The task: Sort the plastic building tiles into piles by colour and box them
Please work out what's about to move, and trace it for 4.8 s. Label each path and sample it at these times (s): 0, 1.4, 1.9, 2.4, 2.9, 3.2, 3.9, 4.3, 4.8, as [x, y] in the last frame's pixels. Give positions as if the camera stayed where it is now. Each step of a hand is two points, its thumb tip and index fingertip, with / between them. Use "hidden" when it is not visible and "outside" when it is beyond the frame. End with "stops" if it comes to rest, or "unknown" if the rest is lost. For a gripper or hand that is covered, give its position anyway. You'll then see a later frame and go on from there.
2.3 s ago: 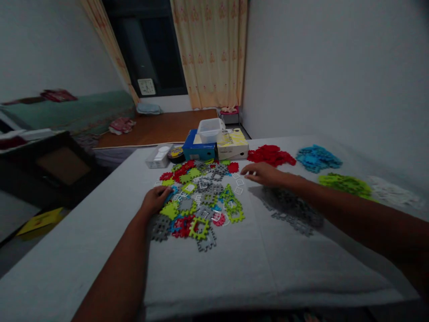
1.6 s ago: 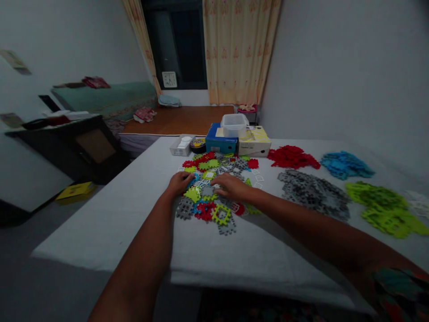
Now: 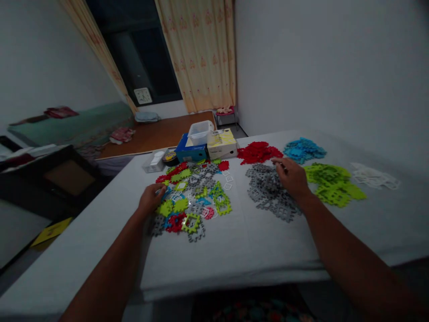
lime green square frame tile: [223, 205] [223, 205] [223, 207] [223, 211] [238, 192] [333, 185] [331, 195] stops
left hand: [167, 188]/[168, 188] [196, 195]/[199, 190] [177, 189]/[187, 183] [187, 189]/[194, 187] [188, 188]/[194, 187] [187, 187]/[193, 186] [186, 187]/[192, 186] [182, 188]/[190, 187] [195, 197]/[198, 192]
right hand: [278, 165]/[272, 162] [226, 206]/[222, 197] [229, 210]/[222, 196] [225, 209]/[220, 202] [245, 188]/[241, 184] [334, 180]/[334, 177] [340, 168]/[334, 165] [224, 197]/[218, 196] [218, 194]/[214, 190]

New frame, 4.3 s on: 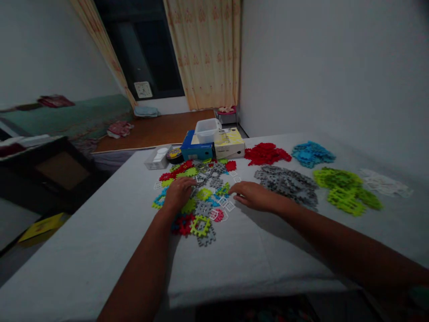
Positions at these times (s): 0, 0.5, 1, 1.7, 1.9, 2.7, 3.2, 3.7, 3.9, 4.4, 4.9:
lime green triangular tile: [224, 190] [222, 191] [225, 186] [220, 187] [229, 187] [369, 194] hidden hidden hidden hidden hidden
lime green solid tile: [204, 194] [203, 194] [203, 192] [210, 190] [222, 189] [367, 196] hidden hidden hidden hidden hidden
blue square frame tile: hidden hidden hidden hidden [217, 197] [217, 197] [217, 197] [216, 199] [218, 198] [223, 202] [218, 188]
blue open frame tile: [169, 192] [169, 192] [169, 192] [169, 192] [169, 192] [169, 192] [169, 192] [169, 192] [170, 193] [170, 190] [178, 186]
left hand: [189, 187]/[198, 186] [203, 197]/[206, 191] [202, 198]/[204, 194] [206, 191]/[209, 189] [204, 188]/[205, 186] [200, 186]/[201, 184] [184, 180]/[186, 177] [166, 186]/[170, 181] [167, 191]/[167, 187] [172, 193]/[169, 187] [180, 184]/[178, 179]
right hand: [236, 199]/[228, 197] [227, 194]/[222, 190] [226, 187]/[224, 185] [220, 192]/[221, 189] [229, 190]/[230, 186] [363, 184]/[361, 185] [312, 177]/[306, 174] [220, 198]/[217, 192] [220, 198]/[217, 190] [226, 198]/[222, 196] [219, 188]/[221, 188]

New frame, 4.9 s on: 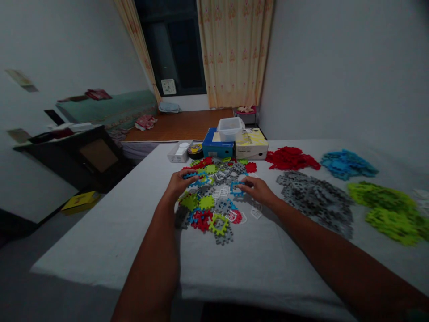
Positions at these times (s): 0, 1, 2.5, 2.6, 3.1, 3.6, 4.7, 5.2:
blue square frame tile: [237, 188] [278, 169] hidden hidden hidden hidden hidden hidden
blue open frame tile: [200, 180] [216, 184] [233, 181] [233, 182] [261, 169] [362, 158] hidden hidden
left hand: [201, 178]/[198, 174] [216, 184]/[217, 179] [226, 184]/[224, 178] [228, 185]/[226, 180] [229, 187]/[228, 182] [226, 187]/[224, 186] [222, 185]/[221, 184] [194, 168]/[195, 165]
right hand: [239, 188]/[240, 188] [281, 167]/[282, 169] [285, 155]/[279, 155] [264, 168]/[259, 168] [263, 171]/[260, 166] [358, 157]/[362, 155] unknown

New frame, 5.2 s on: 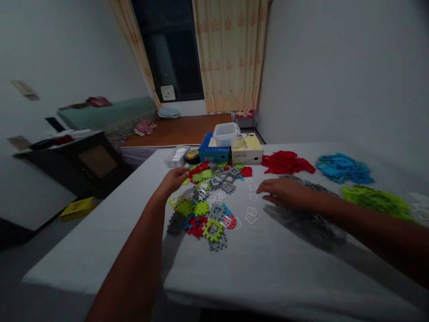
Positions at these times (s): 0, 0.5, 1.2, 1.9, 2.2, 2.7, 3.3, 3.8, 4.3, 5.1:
small white plastic frame: hidden hidden hidden hidden hidden [243, 198] [248, 197] outside hidden hidden
left hand: [190, 174]/[191, 171] [212, 173]/[210, 166] [184, 184]/[188, 182] [201, 233]/[211, 214] [225, 252]/[235, 230] [180, 181]/[182, 177] [174, 190]/[176, 187] unknown
right hand: [265, 198]/[257, 195] [235, 175]/[234, 169] [228, 176]/[221, 177] [246, 193]/[239, 184] [249, 204]/[240, 197] [244, 205]/[244, 201] [251, 201]/[248, 199] outside [326, 189]/[319, 188] [257, 213]/[253, 211]

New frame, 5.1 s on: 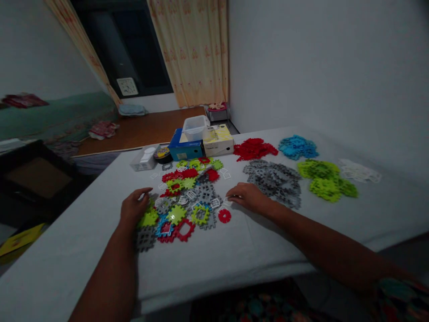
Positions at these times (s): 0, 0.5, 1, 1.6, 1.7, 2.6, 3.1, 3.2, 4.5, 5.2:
small white plastic frame: [227, 200] [366, 162] hidden hidden hidden hidden hidden hidden hidden hidden
small white plastic frame: hidden [226, 201] [226, 201] [229, 202] [231, 201] [363, 173] hidden hidden hidden hidden
small white square frame: [215, 203] [215, 203] [215, 203] [215, 203] [215, 203] [215, 203] [215, 203] [215, 203] [214, 203] [270, 172]
right hand: [230, 200]/[226, 199] [366, 159]/[365, 161] [315, 163]/[312, 160] [231, 207]/[228, 200] [232, 207]/[228, 197] [368, 166]/[368, 171] [228, 222]/[221, 214] [226, 227]/[221, 217] [216, 209]/[214, 202] [277, 173]/[274, 171]

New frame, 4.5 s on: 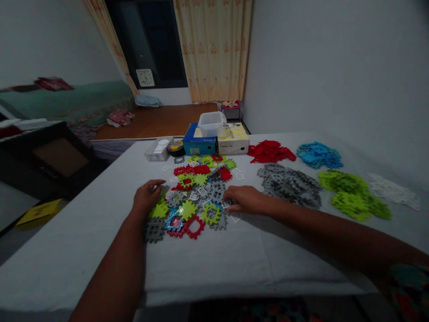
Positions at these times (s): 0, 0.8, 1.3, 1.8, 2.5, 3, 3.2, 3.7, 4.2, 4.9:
small white square frame: [227, 203] [291, 179] [400, 187] hidden hidden hidden hidden hidden hidden hidden
small white square frame: [235, 216] [235, 216] [235, 216] [235, 216] [238, 216] [325, 165] [386, 181] hidden hidden hidden
right hand: [228, 209]/[226, 202] [299, 180]/[295, 178] [405, 186]/[409, 189] [290, 174]/[285, 172] [242, 222]/[238, 220] [328, 169]/[322, 165] [388, 182]/[389, 180] [269, 175]/[264, 173] [240, 182]/[235, 181] [245, 191]/[237, 184]

